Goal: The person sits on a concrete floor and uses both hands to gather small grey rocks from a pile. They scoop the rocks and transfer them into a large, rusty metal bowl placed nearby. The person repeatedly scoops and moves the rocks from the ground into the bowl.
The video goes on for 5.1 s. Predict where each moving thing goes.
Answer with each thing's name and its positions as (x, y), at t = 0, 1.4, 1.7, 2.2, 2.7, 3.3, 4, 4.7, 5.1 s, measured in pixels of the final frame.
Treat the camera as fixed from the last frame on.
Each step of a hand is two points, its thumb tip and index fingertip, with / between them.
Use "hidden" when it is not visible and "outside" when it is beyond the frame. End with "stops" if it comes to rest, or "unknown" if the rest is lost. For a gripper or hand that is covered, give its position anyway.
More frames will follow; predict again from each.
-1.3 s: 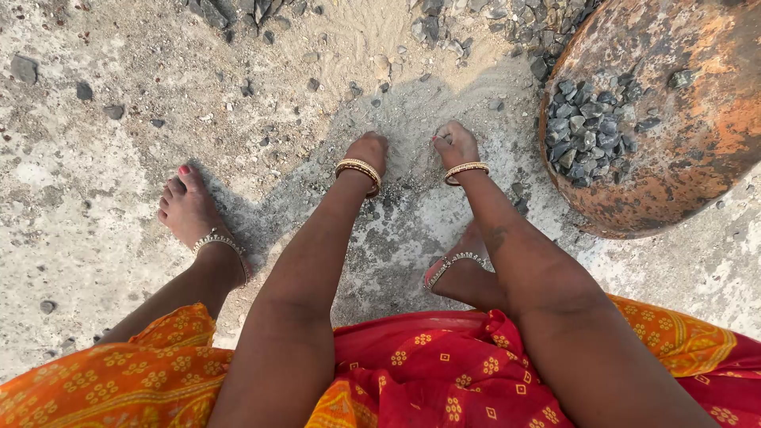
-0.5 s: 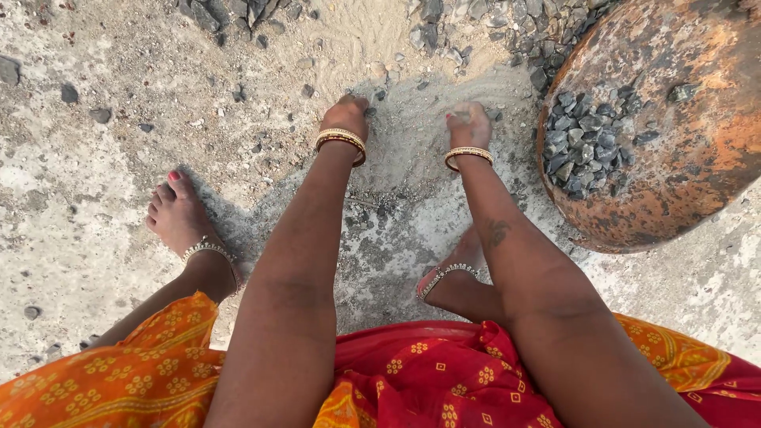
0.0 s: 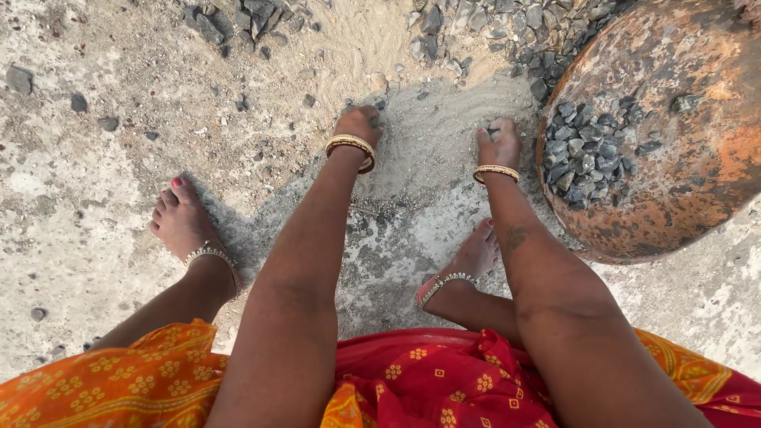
handful of small grey rocks: hidden (334, 139) (372, 139) (441, 137) (516, 136) hidden hidden hidden hidden
handful of small grey rocks: (491, 128) (390, 116) (407, 116) (427, 135) (587, 151) hidden hidden hidden hidden
left hand: (382, 127)/(374, 125) (329, 127)/(341, 117) (314, 93)/(313, 91) (316, 103)/(314, 93) (530, 124)/(533, 119) (378, 106)/(373, 101) (374, 120)/(386, 96) (396, 134)/(399, 125) (384, 149)/(386, 137)
right hand: (480, 133)/(489, 126) (384, 123)/(395, 97) (399, 124)/(404, 116) (429, 110)/(425, 119) (603, 117)/(596, 124) (511, 139)/(511, 123) (491, 120)/(490, 112) (410, 150)/(416, 147) (398, 146)/(401, 142)

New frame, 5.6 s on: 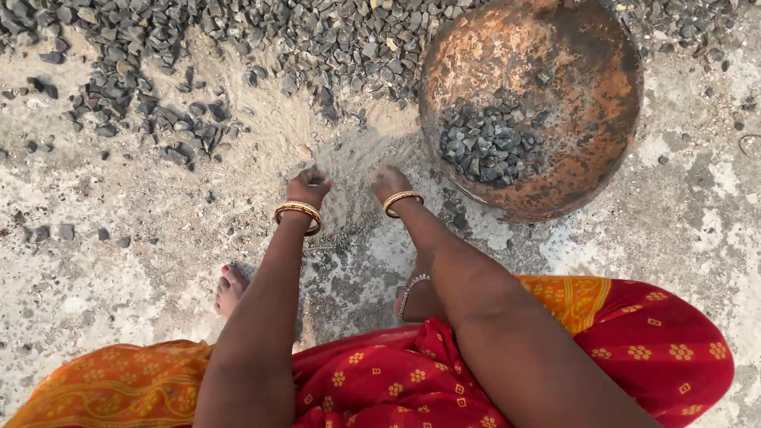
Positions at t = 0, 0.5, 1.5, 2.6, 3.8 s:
pile of grey rocks: (333, 42) (333, 42) (375, 4) (376, 8) (349, 19)
left hand: (330, 183)/(323, 177) (310, 148)/(287, 129) (308, 143)/(287, 126) (300, 120)/(276, 103) (301, 123)/(276, 112)
right hand: (374, 184)/(376, 178) (402, 113)/(415, 87) outside (373, 58)/(379, 30) (352, 94)/(357, 67)

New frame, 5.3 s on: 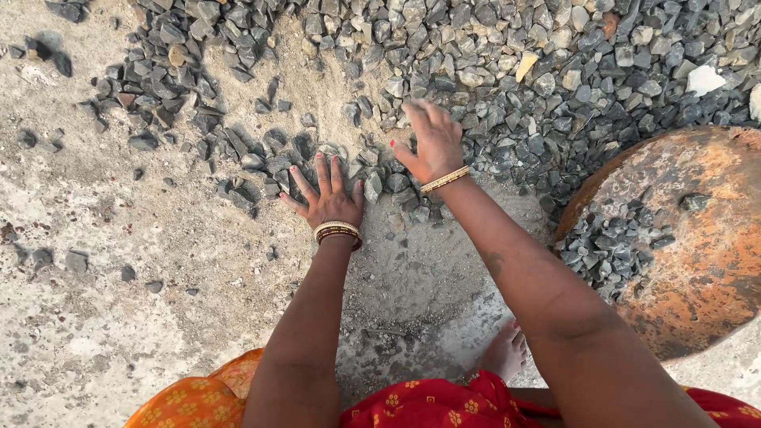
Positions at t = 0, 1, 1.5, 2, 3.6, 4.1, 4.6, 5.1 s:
pile of grey rocks: (434, 101) (407, 91) (410, 95) (413, 99) (356, 122) (380, 124) (397, 111) (397, 128)
left hand: (361, 183)/(332, 156) (360, 171)/(339, 141) unknown
right hand: (395, 149)/(407, 105) (381, 177)/(389, 126) unknown

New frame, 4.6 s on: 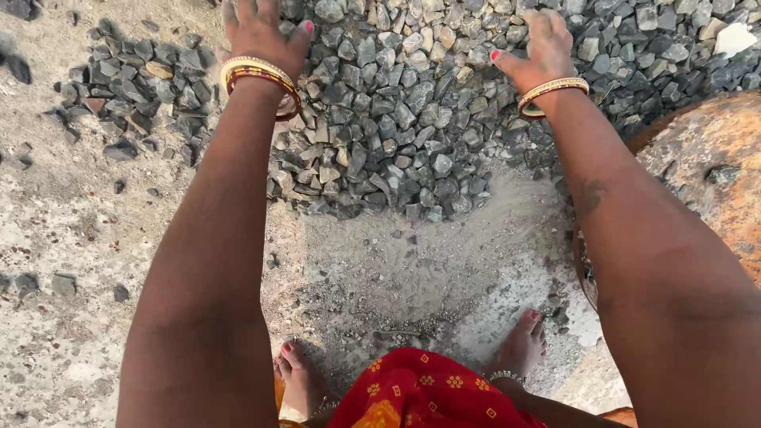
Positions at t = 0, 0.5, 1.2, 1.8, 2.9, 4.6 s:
pile of grey rocks: (392, 125) (393, 141) (389, 180) (383, 189) (410, 175) (433, 158)
right hand: (495, 61)/(525, 12) (429, 58)/(471, 8) (393, 207)/(418, 172) (513, 106)/(557, 81) (448, 137)/(497, 97) (454, 50)/(499, 7)

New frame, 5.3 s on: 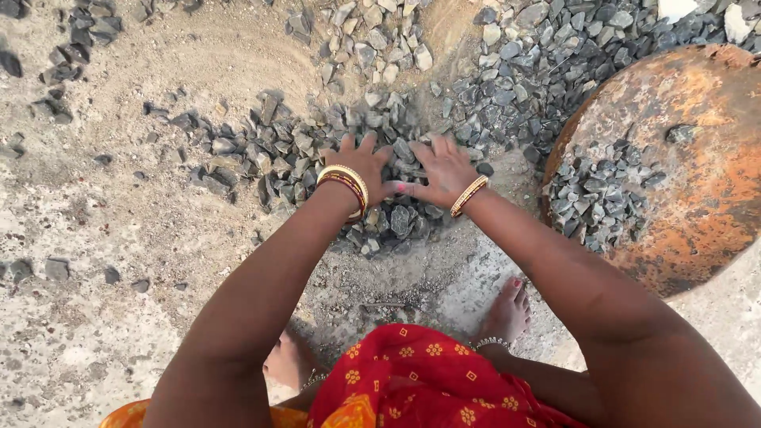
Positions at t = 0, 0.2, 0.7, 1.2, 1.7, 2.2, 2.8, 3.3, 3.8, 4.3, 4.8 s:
pile of grey rocks: (375, 172) (365, 183) (337, 187) (358, 194) (374, 189) (375, 181) (363, 145) (367, 193) (374, 188) (368, 172) (371, 190)
left hand: (398, 186)/(388, 147) (363, 181)/(362, 152) (202, 159)/(165, 144) (321, 171)/(299, 141) (373, 195)/(370, 163) (392, 259)/(404, 220) (381, 177)/(376, 124) (383, 252)/(362, 208) (403, 280)/(403, 240) (379, 194)/(370, 147) (398, 263)/(384, 216)
right hand: (400, 187)/(417, 139) (407, 211)/(407, 161) (358, 151)/(369, 96) (358, 187)/(370, 140) (405, 217)/(404, 159) (396, 241)/(399, 183) (375, 154)/(371, 89) (381, 260)/(388, 189) (404, 275)/(403, 231) (377, 203)/(378, 141) (411, 269)/(404, 218)

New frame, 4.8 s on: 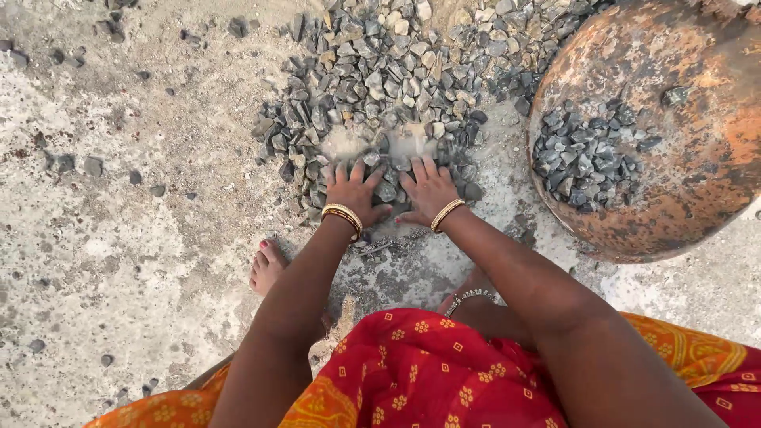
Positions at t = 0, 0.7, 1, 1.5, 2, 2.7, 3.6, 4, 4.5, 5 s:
pile of grey rocks: (371, 137) (369, 119) (371, 117) (374, 128) (367, 156) (375, 150) (371, 151) (376, 138) (373, 148) (367, 165)
left hand: (389, 213)/(382, 165) (386, 184)/(377, 132) (329, 86)/(292, 43) (386, 125)/(354, 65) (394, 234)/(387, 184) (376, 127)/(361, 93) (395, 191)/(396, 152) (370, 82)/(342, 26) (374, 123)/(357, 80) (387, 247)/(381, 199)
right hand: (401, 221)/(402, 170) (390, 186)/(394, 132) (394, 106)/(416, 39) (386, 137)/(412, 63) (391, 231)/(395, 178) (384, 158)/(404, 93) (384, 177)/(397, 116) (378, 79)/(402, 9) (365, 141)/(374, 72) (392, 235)/(384, 198)

